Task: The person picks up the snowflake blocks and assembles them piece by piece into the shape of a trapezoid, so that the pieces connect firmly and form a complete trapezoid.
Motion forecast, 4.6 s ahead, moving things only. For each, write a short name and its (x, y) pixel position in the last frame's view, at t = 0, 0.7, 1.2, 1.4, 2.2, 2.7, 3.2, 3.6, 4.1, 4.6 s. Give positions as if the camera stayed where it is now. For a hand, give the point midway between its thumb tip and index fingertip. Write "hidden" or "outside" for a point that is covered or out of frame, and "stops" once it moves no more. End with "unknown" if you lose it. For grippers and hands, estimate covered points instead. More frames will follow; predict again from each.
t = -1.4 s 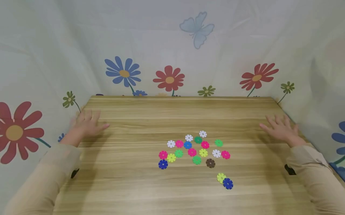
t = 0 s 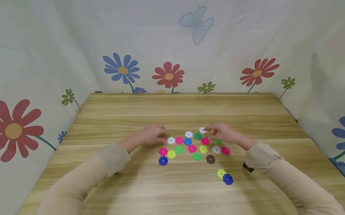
white snowflake block: (171, 140) (171, 140) (171, 140) (171, 140) (173, 129) (177, 131) (178, 132) (178, 133) (177, 135) (173, 135)
pink snowflake block: (205, 141) (205, 141) (205, 140) (205, 140) (196, 131) (188, 131) (186, 132) (186, 133) (182, 136) (179, 136)
left hand: (166, 137) (169, 140) (169, 140) (169, 139) (170, 128) (174, 130) (176, 133) (175, 134) stops
right hand: (202, 134) (200, 141) (200, 140) (200, 140) (192, 129) (185, 129) (184, 130) (183, 131) (181, 133) (181, 134)

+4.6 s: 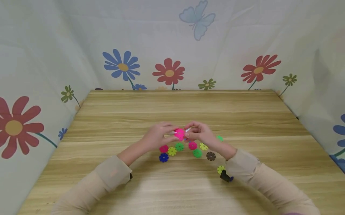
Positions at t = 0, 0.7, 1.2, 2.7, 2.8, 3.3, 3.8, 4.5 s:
pink snowflake block: (179, 133) (172, 133) (172, 133) (177, 135) (177, 135) (178, 138) (176, 134) (169, 132)
light blue snowflake block: (188, 138) (188, 138) (189, 138) (185, 134) (185, 134) (184, 138) (183, 133) (177, 131)
right hand: (181, 131) (183, 138) (184, 137) (182, 132) (182, 133) (181, 136) (184, 131) (197, 142)

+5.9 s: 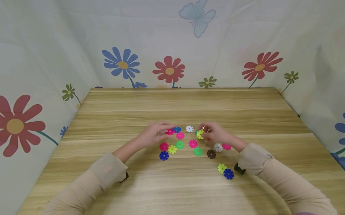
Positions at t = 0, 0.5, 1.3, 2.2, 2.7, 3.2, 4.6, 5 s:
pink snowflake block: (170, 131) (173, 132) (174, 133) (172, 132) (167, 131) (162, 130) stops
light blue snowflake block: (177, 130) (180, 129) (182, 130) (179, 130) (174, 130) (169, 129) stops
yellow snowflake block: (200, 134) (192, 129) (188, 128) (186, 128) (180, 128) (175, 127) stops
left hand: (171, 131) (174, 131) (176, 133) (179, 130) (175, 128) (170, 127) stops
right hand: (196, 133) (188, 127) (185, 127) (182, 125) (185, 128) (195, 129) (195, 133) (193, 129)

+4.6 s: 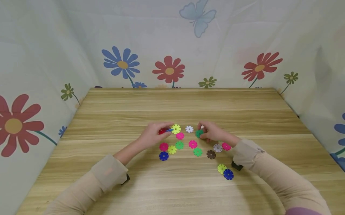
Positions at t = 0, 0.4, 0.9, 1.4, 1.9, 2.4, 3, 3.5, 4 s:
pink snowflake block: (162, 131) (163, 131) (165, 132) (165, 133) (165, 134) (164, 137) (165, 136) hidden hidden
light blue snowflake block: (169, 130) (170, 130) (172, 131) (173, 131) (173, 133) (173, 137) (173, 136) (173, 131) (168, 131)
yellow snowflake block: (176, 128) (177, 129) (179, 130) (180, 131) (180, 134) (180, 137) (180, 137) (181, 131) (175, 128)
dark green snowflake block: (199, 133) (197, 130) (192, 129) (189, 130) (188, 133) (186, 136) (187, 136) (186, 127) (179, 124)
left hand: (170, 128) (171, 128) (174, 129) (175, 130) (175, 133) (175, 136) (176, 135) (180, 130) (176, 124)
right hand: (195, 133) (193, 129) (189, 128) (185, 129) (184, 133) (183, 135) (182, 135) (182, 125) (182, 122)

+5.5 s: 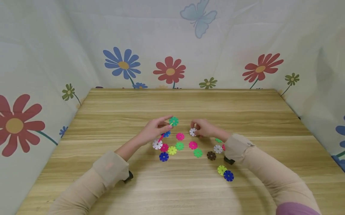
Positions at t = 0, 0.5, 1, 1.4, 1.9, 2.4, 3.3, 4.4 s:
white snowflake block: (157, 144) (157, 144) (156, 144) (162, 146) (160, 146) (156, 146) (156, 149) (146, 148)
pink snowflake block: (161, 138) (160, 138) (160, 138) (165, 140) (165, 139) (162, 140) (162, 143) (150, 144)
light blue snowflake block: (166, 133) (167, 134) (167, 134) (169, 135) (170, 135) (168, 136) (169, 139) (156, 139)
dark green snowflake block: (174, 121) (175, 123) (177, 124) (176, 122) (178, 123) (178, 126) (178, 128) (164, 125)
white snowflake block: (193, 132) (196, 126) (194, 124) (189, 123) (187, 122) (186, 125) (185, 127) (172, 126)
left hand: (170, 121) (170, 121) (171, 122) (172, 121) (173, 121) (173, 123) (175, 126) (169, 125)
right hand: (189, 131) (192, 125) (190, 123) (186, 122) (184, 122) (183, 125) (181, 127) (187, 140)

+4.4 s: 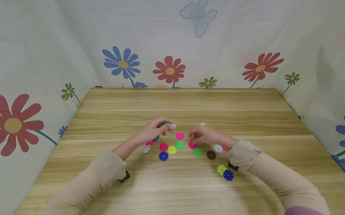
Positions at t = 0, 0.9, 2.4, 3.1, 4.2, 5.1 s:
dark green snowflake block: (163, 124) (164, 127) (172, 130) (169, 130) (157, 124) (159, 125)
white snowflake block: (172, 126) (172, 130) (180, 131) (178, 130) (166, 124) (167, 124)
pink snowflake block: (192, 145) (196, 142) (189, 130) (185, 127) (172, 122) (174, 122)
pink snowflake block: (180, 136) (180, 136) (180, 136) (180, 136) (180, 136) (186, 126)
left hand: (169, 125) (169, 129) (177, 132) (176, 130) (164, 123) (165, 124)
right hand: (187, 140) (189, 143) (185, 131) (181, 128) (176, 135) (182, 126)

